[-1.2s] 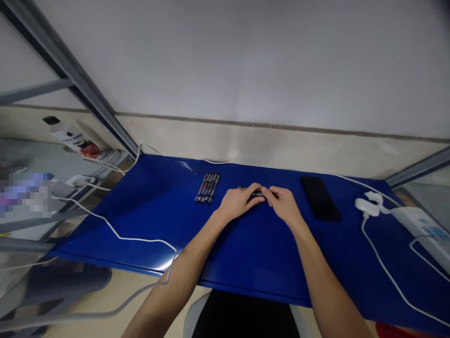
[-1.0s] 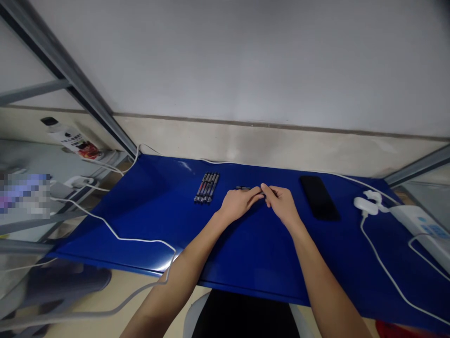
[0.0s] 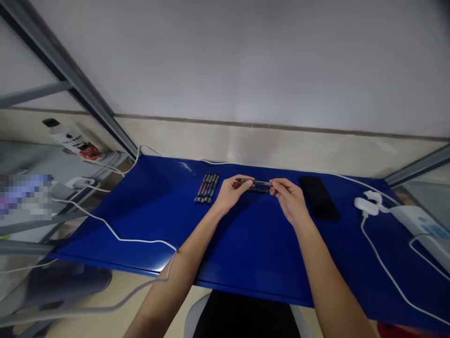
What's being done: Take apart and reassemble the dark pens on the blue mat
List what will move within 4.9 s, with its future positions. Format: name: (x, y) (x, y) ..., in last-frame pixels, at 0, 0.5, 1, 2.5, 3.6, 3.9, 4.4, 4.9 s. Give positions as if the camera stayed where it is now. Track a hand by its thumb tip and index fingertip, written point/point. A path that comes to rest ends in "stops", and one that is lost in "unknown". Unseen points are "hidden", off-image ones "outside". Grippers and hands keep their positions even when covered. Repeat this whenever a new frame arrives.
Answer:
dark retractable pen: (260, 183) (273, 192) (276, 194) (275, 198) (282, 200) stops
left hand: (254, 182)/(254, 181) (271, 205)/(270, 207) (260, 187)/(269, 206) (256, 184)/(269, 207) stops
right hand: (273, 183)/(271, 182) (291, 176)/(284, 191) (294, 180)/(292, 194) (296, 183)/(293, 198) (304, 188)/(298, 200) (299, 187)/(297, 200) stops

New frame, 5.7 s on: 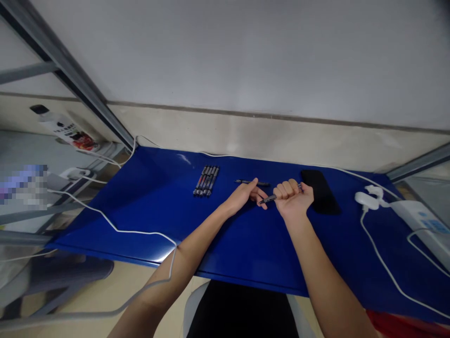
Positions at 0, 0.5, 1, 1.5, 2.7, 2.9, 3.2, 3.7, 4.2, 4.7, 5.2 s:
dark retractable pen: (282, 194) (281, 194) (281, 194) (280, 194) (280, 193) (279, 191) (275, 180) (255, 167) (236, 171) (227, 173) (225, 172)
left hand: (258, 178)/(269, 199) (258, 178)/(269, 200) (258, 177)/(269, 200) (258, 178)/(269, 200) (258, 177)/(269, 200) (268, 188)/(269, 201) (261, 181)/(263, 189) (244, 167)/(247, 165) (232, 172)/(230, 172) (222, 174)/(220, 173) (220, 174)/(218, 175)
right hand: (302, 181)/(298, 193) (302, 180)/(298, 192) (305, 179)/(298, 193) (300, 180)/(297, 192) (307, 176)/(298, 193) (305, 173)/(296, 190) (299, 169)/(282, 176) (248, 187)/(248, 199) (257, 183)/(255, 192) stops

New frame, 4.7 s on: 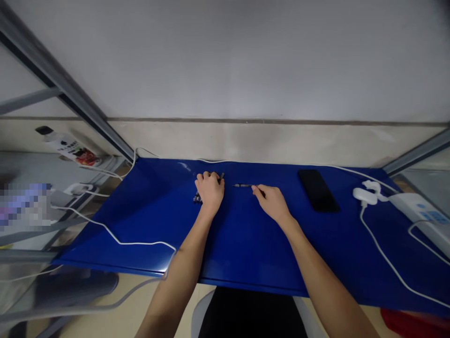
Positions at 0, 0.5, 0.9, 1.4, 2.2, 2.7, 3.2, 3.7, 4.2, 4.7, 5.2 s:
dark pen barrel section: hidden hidden hidden hidden hidden hidden hidden hidden (265, 187) (267, 188) (278, 182)
left hand: (221, 179)/(218, 179) (219, 180)/(217, 180) (218, 180)/(216, 181) (216, 180)/(214, 181) (247, 184)/(247, 177) (251, 189)/(249, 189) (250, 185)/(248, 190) (249, 184)/(247, 189) (250, 185)/(248, 189) (253, 186)/(249, 190) (246, 183)/(242, 188)
right hand: (253, 187)/(255, 198) (252, 187)/(254, 198) (253, 187)/(255, 199) (254, 188)/(256, 196) (260, 186)/(256, 186) (255, 191)/(251, 192) (255, 189)/(253, 189) (259, 185)/(258, 179) (257, 189)/(260, 172) (259, 186)/(258, 174) (274, 181)/(270, 174)

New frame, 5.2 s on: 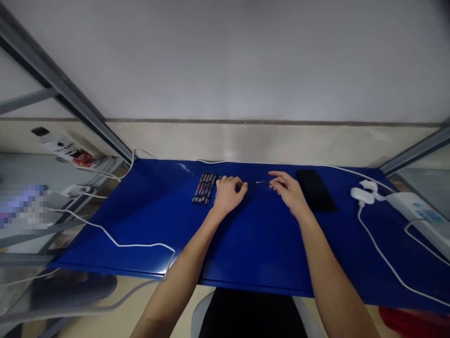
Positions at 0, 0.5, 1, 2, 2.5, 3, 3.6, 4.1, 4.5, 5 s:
dark pen barrel section: (277, 182) (285, 182) hidden hidden hidden hidden hidden hidden hidden (287, 180)
left hand: (246, 183)/(242, 189) (249, 183)/(241, 189) (250, 183)/(243, 189) (242, 177)/(237, 188) (242, 176)/(237, 188) (242, 176)/(237, 188) (241, 176)/(236, 188) (241, 176)/(236, 188) (247, 181)/(241, 190) (247, 182)/(242, 190)
right hand: (273, 181)/(269, 174) (281, 182)/(280, 182) (265, 182)/(265, 188) (265, 181)/(264, 183) (266, 181)/(264, 184) (266, 179)/(263, 187) (265, 181)/(263, 183) (265, 180)/(263, 186) (262, 183)/(261, 184) (277, 180)/(281, 177)

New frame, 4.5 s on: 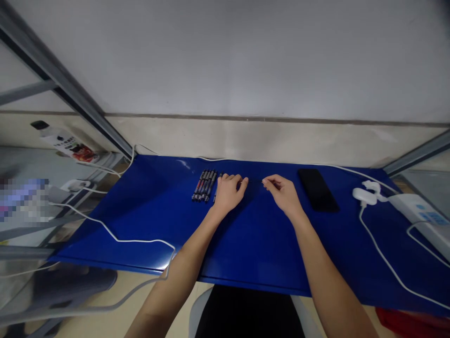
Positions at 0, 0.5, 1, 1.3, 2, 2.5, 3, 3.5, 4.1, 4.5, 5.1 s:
dark retractable pen: (239, 183) (240, 184) (240, 183) (239, 183) (252, 185) (254, 186) (255, 186) (254, 186) (257, 184) (249, 175) (270, 182)
dark pen barrel section: hidden (288, 179) (273, 181) (273, 177) (259, 185) hidden hidden hidden hidden hidden hidden
left hand: (247, 179)/(241, 188) (248, 180)/(242, 188) (246, 178)/(241, 187) (247, 179)/(241, 188) (257, 188)/(252, 185) (257, 188)/(255, 185) (254, 185)/(253, 187) (254, 184)/(252, 186) (255, 187)/(257, 182) (252, 177)/(254, 176) (261, 189)/(259, 187)
right hand: (262, 181)/(261, 183) (278, 178)/(282, 176) (273, 180)/(274, 180) (278, 174)/(274, 175) (259, 184)/(257, 184) (261, 181)/(263, 193) (260, 181)/(261, 193) (257, 184)/(259, 188) (264, 178)/(266, 192) (251, 187)/(246, 181) (289, 167)/(278, 173)

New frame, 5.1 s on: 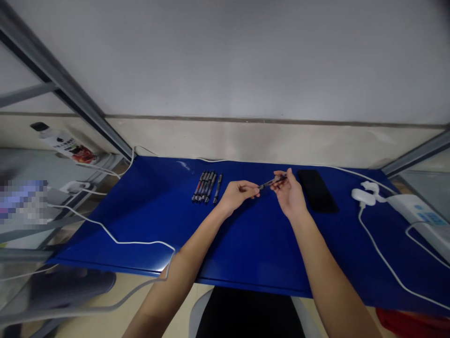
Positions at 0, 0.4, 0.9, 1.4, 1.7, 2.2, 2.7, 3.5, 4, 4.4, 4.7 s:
dark retractable pen: (269, 183) (277, 188) stops
left hand: (261, 190)/(259, 188) (268, 198)/(267, 199) (253, 179)/(266, 197) stops
right hand: (288, 168)/(278, 174) (300, 170)/(285, 187) (297, 173)/(290, 191) stops

